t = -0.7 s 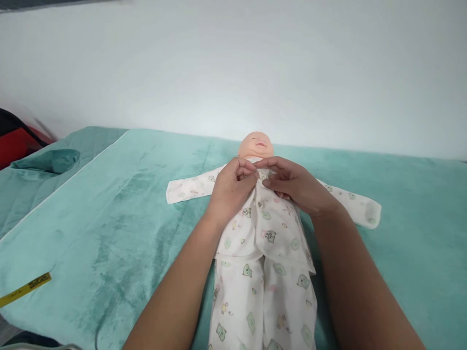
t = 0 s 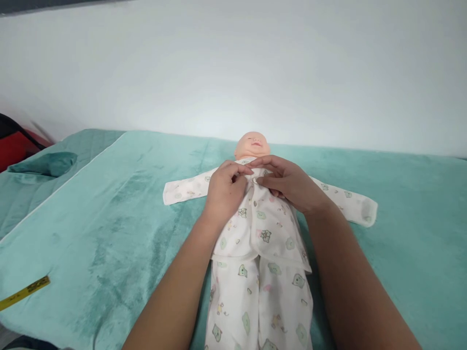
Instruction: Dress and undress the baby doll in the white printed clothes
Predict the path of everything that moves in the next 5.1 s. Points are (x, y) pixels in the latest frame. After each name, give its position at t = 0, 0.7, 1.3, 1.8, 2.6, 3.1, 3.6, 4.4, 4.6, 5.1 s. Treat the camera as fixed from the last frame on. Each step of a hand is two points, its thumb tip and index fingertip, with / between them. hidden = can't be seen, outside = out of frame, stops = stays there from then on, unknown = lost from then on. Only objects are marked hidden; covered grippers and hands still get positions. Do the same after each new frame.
left hand: (240, 179)/(254, 177) (242, 178)/(255, 162) (241, 176)/(254, 162) (241, 176)/(255, 162) (246, 182)/(252, 183) (260, 204)/(262, 201) (259, 212)/(258, 211) (262, 206)/(259, 206) (262, 206)/(258, 206) (261, 205)/(255, 204)
right hand: (260, 181)/(252, 167) (274, 169)/(259, 169) (270, 169)/(254, 167) (270, 168)/(259, 163) (266, 199)/(268, 201) (265, 206)/(266, 213) (269, 202)/(272, 210) (264, 211)/(267, 215) (265, 212)/(268, 216) (267, 211)/(265, 213)

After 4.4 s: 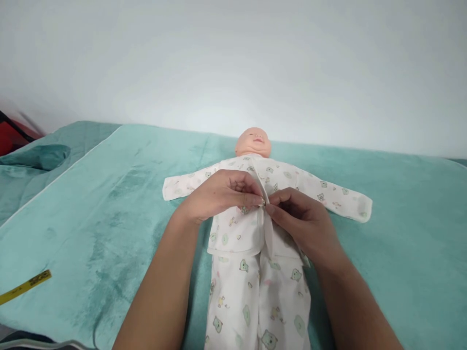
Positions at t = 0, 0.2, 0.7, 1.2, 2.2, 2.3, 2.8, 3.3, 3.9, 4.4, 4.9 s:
white printed baby shirt: (255, 214) (255, 214) (256, 213) (253, 217) (255, 217) (256, 217) (256, 215) (256, 213) (260, 209) (259, 208) (258, 204)
left hand: (265, 202)/(262, 202) (265, 202)/(261, 201) (265, 201)/(258, 200) (263, 205)/(254, 200) (253, 204)/(258, 195) (255, 205)/(261, 194) (263, 201)/(264, 191) (266, 193)/(263, 189) (252, 191)/(263, 194) (226, 175)/(237, 174) (202, 190)/(197, 173)
right hand: (267, 206)/(269, 210) (268, 207)/(271, 212) (269, 207)/(267, 209) (263, 213)/(265, 203) (262, 208)/(266, 200) (264, 206)/(266, 201) (271, 201)/(268, 198) (267, 203)/(267, 199) (314, 184)/(318, 179) (322, 185)/(315, 183) (328, 192)/(318, 181)

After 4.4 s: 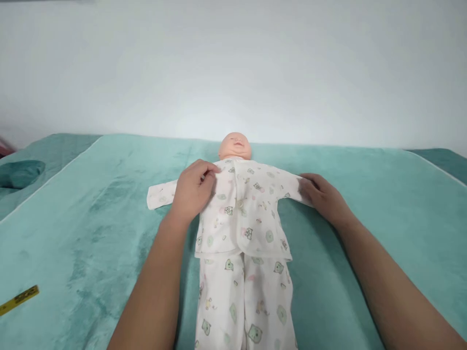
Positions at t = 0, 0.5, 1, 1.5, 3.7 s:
white printed baby shirt: (242, 208) (240, 203) (240, 206) (240, 206) (239, 179)
baby doll: (236, 160) (236, 160) (236, 160) (236, 160) (236, 148)
white printed baby pants: (244, 303) (244, 303) (244, 315) (247, 313) (243, 260)
left hand: (208, 179)/(219, 177) (188, 195)/(181, 179) (188, 292)/(194, 268) outside (233, 207)/(216, 183)
right hand: (299, 181)/(294, 179) (302, 187)/(294, 177) (280, 273)/(279, 267) outside unknown

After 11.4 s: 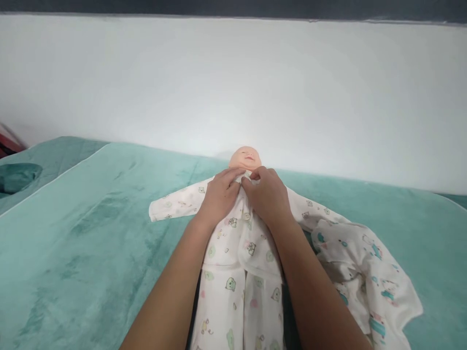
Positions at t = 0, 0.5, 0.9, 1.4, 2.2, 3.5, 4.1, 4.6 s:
white printed baby shirt: (242, 224) (244, 224) (242, 231) (240, 229) (246, 230) (250, 225) (251, 226) (248, 231)
left hand: (234, 184)/(248, 172) (234, 185)/(251, 174) (232, 192)/(250, 188) (233, 191)/(251, 190) (235, 190)/(251, 190) (247, 222)/(254, 222) (251, 228)/(252, 224) (246, 223)/(254, 223)
right hand: (247, 180)/(250, 182) (255, 176)/(251, 182) (259, 185)/(259, 185) (247, 197)/(251, 200) (256, 198)/(257, 203) (254, 227)/(276, 242) (264, 228)/(269, 237) (258, 224)/(262, 231)

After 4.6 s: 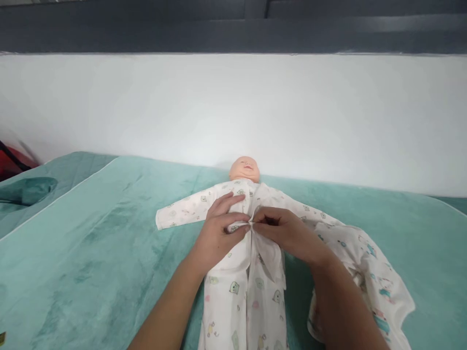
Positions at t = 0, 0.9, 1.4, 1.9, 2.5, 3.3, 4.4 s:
white printed baby shirt: (247, 231) (248, 225) (247, 218) (234, 223) (239, 230) (241, 227) (242, 232)
left hand: (245, 226)/(252, 226) (244, 227)/(243, 230) (223, 209)/(217, 215) (168, 202)/(161, 197) (210, 196)/(213, 187) (194, 194)/(200, 191) (189, 201)/(199, 193)
right hand: (256, 226)/(260, 233) (257, 220)/(263, 225) (269, 202)/(279, 215) (307, 223)/(305, 233) (271, 207)/(264, 199) (205, 204)/(207, 201) (266, 192)/(259, 185)

